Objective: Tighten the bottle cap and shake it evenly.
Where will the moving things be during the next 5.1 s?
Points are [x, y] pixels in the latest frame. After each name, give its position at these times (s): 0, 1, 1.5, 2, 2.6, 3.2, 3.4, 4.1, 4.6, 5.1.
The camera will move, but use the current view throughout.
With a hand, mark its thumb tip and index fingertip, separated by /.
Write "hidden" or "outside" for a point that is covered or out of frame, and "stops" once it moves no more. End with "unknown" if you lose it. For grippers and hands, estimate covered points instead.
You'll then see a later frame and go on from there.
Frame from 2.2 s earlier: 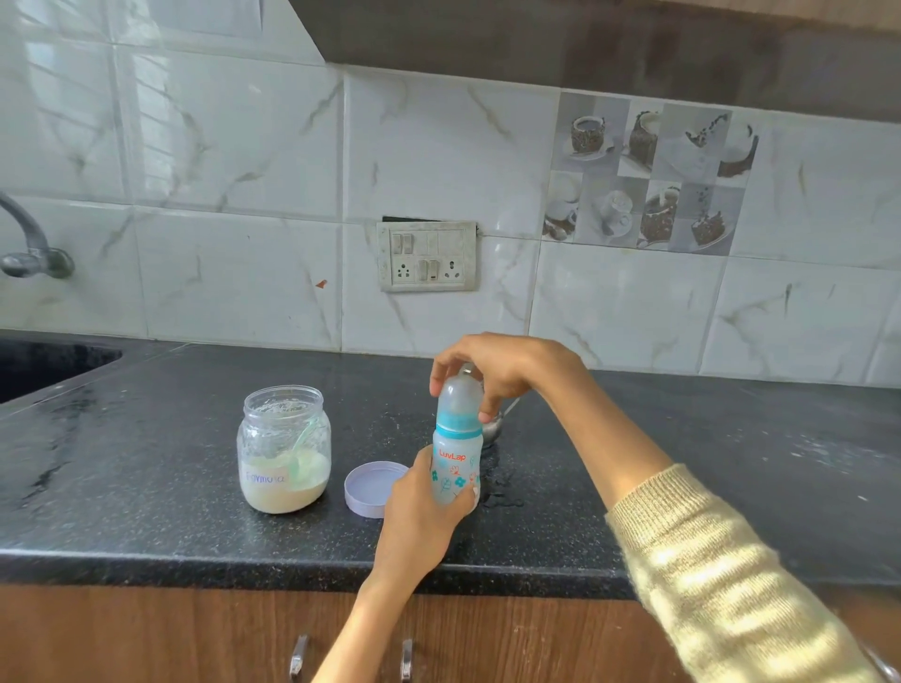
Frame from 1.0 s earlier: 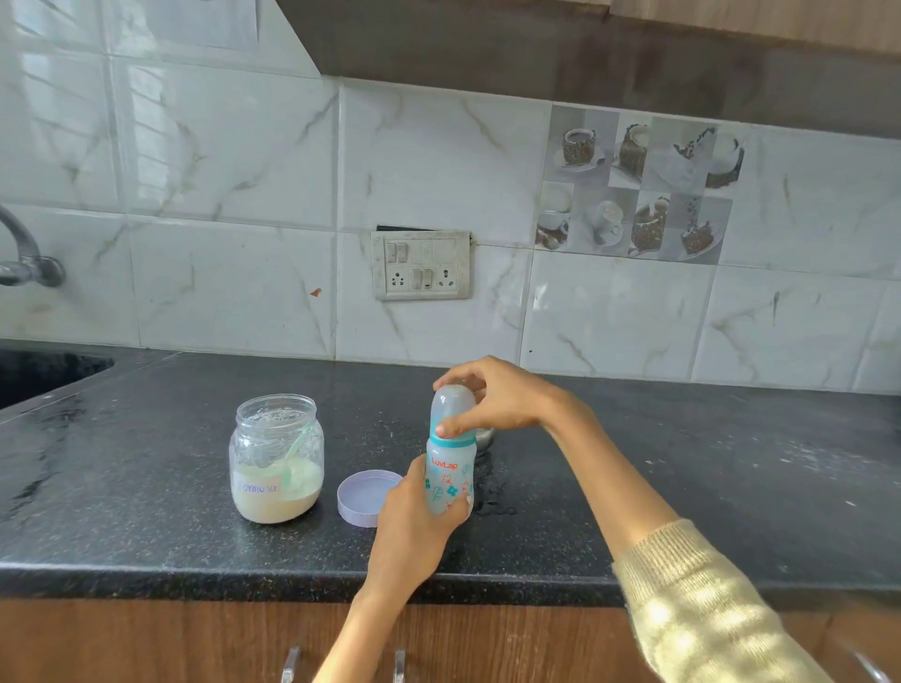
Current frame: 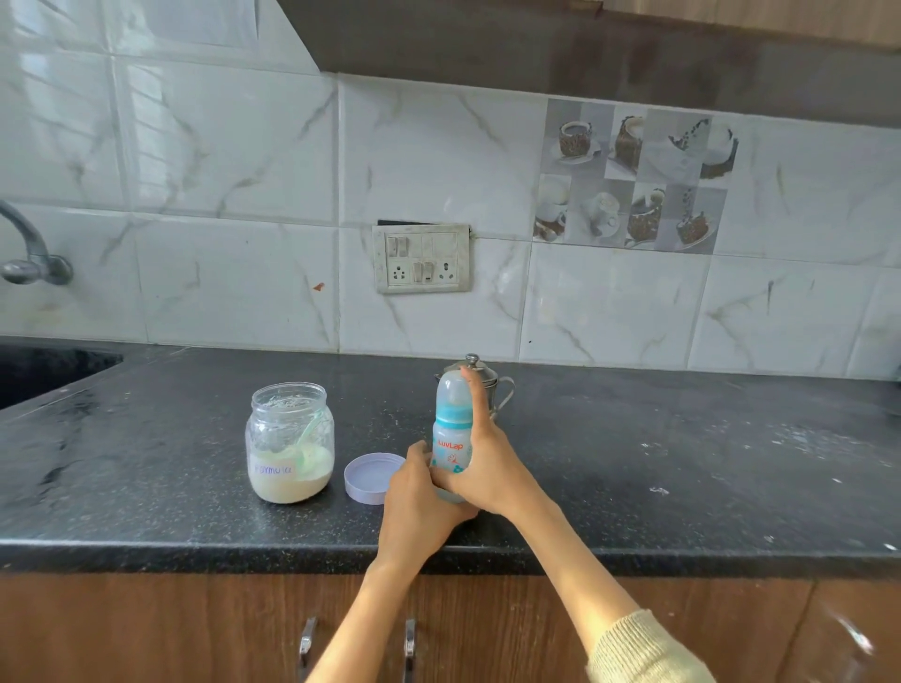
baby bottle with teal collar: [452, 435] [487, 386] [476, 407] [490, 384] [491, 383] [477, 413] [472, 417] [468, 422] [505, 358] [486, 384]
left hand: [481, 505]/[449, 455] [482, 497]/[427, 442] [482, 496]/[429, 443] [482, 496]/[430, 443] [481, 496]/[431, 444] [482, 496]/[432, 444] [482, 496]/[432, 445] [487, 493]/[455, 460] [492, 485]/[438, 442] [494, 490]/[439, 448]
right hand: [422, 464]/[459, 369] [465, 406]/[503, 331] [461, 418]/[482, 339] [478, 398]/[504, 328] [480, 396]/[502, 323] [475, 413]/[484, 340] [468, 416]/[476, 342] [458, 433]/[476, 353] [482, 362]/[495, 347] [463, 398]/[475, 378]

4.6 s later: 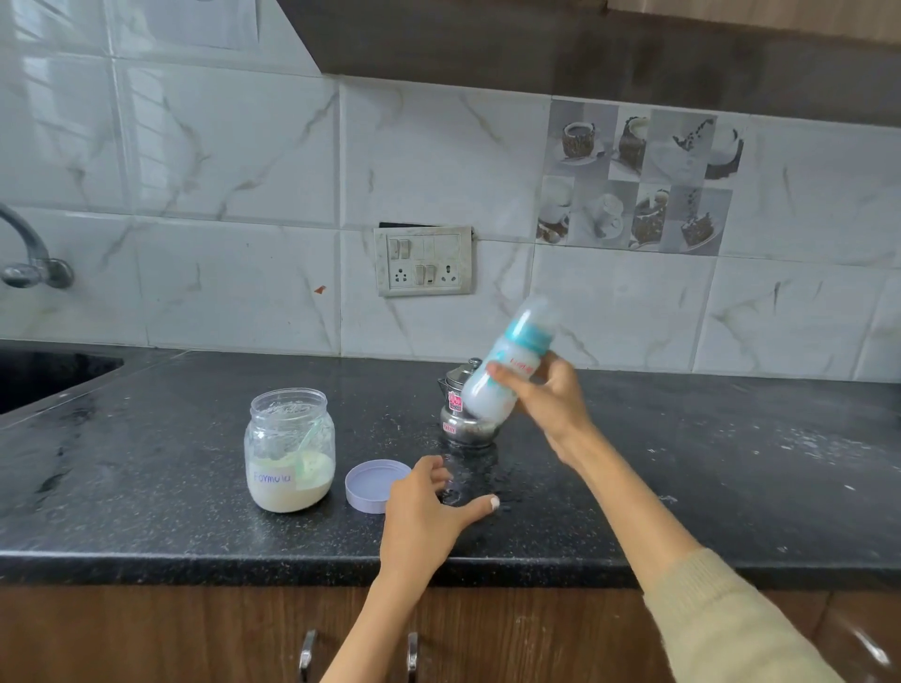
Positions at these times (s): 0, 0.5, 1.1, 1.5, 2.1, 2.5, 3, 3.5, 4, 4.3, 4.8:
baby bottle with teal collar: [510, 363] [490, 390] [482, 408] [485, 412] [492, 404] [490, 398] [474, 416] [482, 393] [470, 420] [478, 420] [501, 417]
left hand: [496, 494]/[441, 449] [499, 498]/[442, 455] [495, 500]/[443, 458] [494, 498]/[439, 455] [495, 499]/[441, 456] [495, 499]/[442, 457] [493, 498]/[444, 460] [492, 497]/[443, 459] [493, 500]/[449, 464] [493, 499]/[452, 465] [483, 495]/[443, 459]
right hand: [487, 367]/[500, 352] [467, 404]/[479, 384] [458, 414]/[479, 393] [463, 419]/[483, 393] [464, 412]/[488, 392] [468, 408]/[486, 387] [456, 419]/[473, 392] [462, 400]/[480, 376] [456, 422]/[470, 387] [462, 427]/[480, 391] [488, 419]/[505, 388]

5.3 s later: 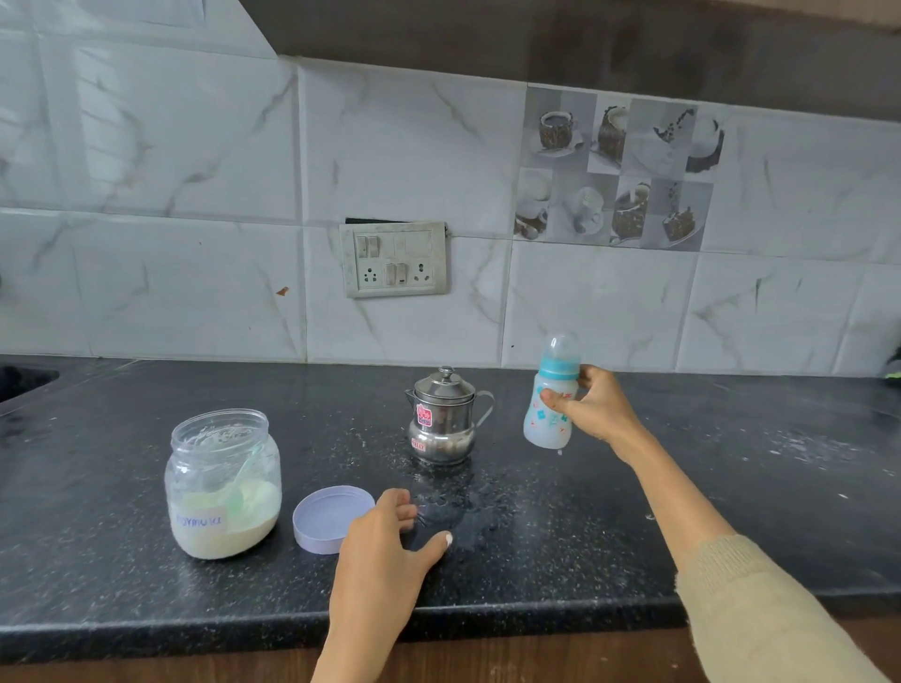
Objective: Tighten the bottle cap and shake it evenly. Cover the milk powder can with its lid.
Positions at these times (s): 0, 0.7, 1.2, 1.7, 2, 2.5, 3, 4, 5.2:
baby bottle with teal collar: [553, 393] [538, 412] stops
lavender jar lid: [334, 518] [334, 518] [334, 518] [334, 518] [327, 517] [300, 428] [222, 417] [221, 431] [216, 431]
left hand: [450, 527]/[408, 481] [452, 530]/[411, 485] [450, 526]/[408, 476] [343, 594]/[311, 542] [236, 574]/[174, 533] [272, 508]/[189, 470] [270, 507]/[195, 469] [270, 504]/[193, 483] [273, 505]/[185, 480]
right hand: [542, 393]/[557, 372] [527, 415]/[542, 392] [527, 438]/[557, 402] [318, 512]/[363, 445] [267, 554]/[345, 449] [291, 474]/[280, 368] [261, 457]/[190, 403] [177, 394]/[281, 425] [167, 453]/[247, 412]

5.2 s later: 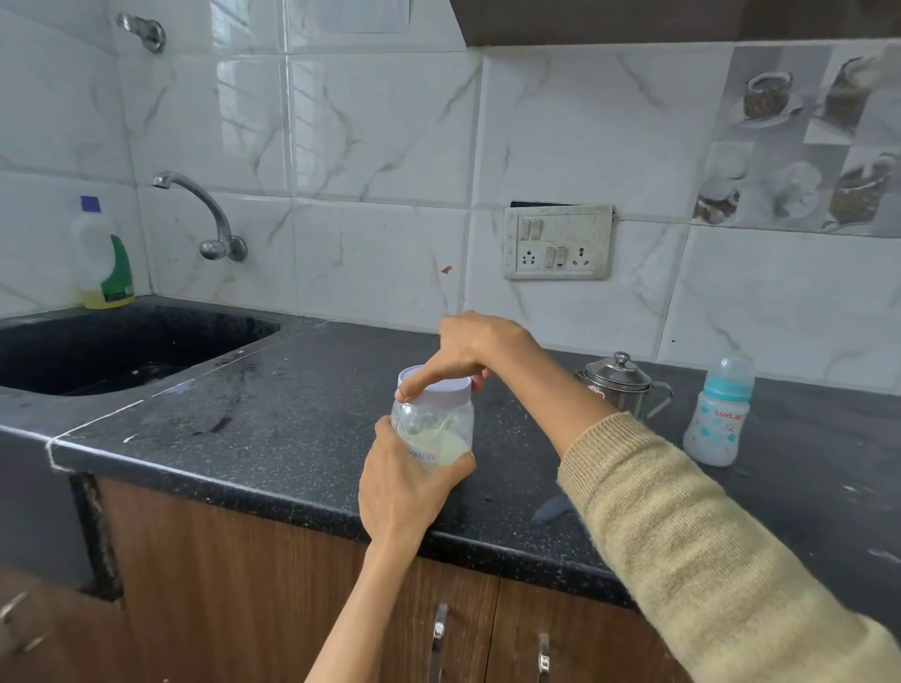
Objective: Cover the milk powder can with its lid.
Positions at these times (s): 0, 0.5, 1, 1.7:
clear milk powder jar: [432, 425] [441, 419] [466, 395] [473, 385]
lavender jar lid: [434, 383] [443, 378] [467, 360] [475, 350]
left hand: [473, 452]/[404, 419] [481, 447]/[414, 427] [503, 422]/[440, 406] [517, 406]/[443, 397]
right hand: [402, 394]/[458, 371] [461, 370]/[512, 411] [583, 421]/[580, 438] [619, 436]/[614, 449]

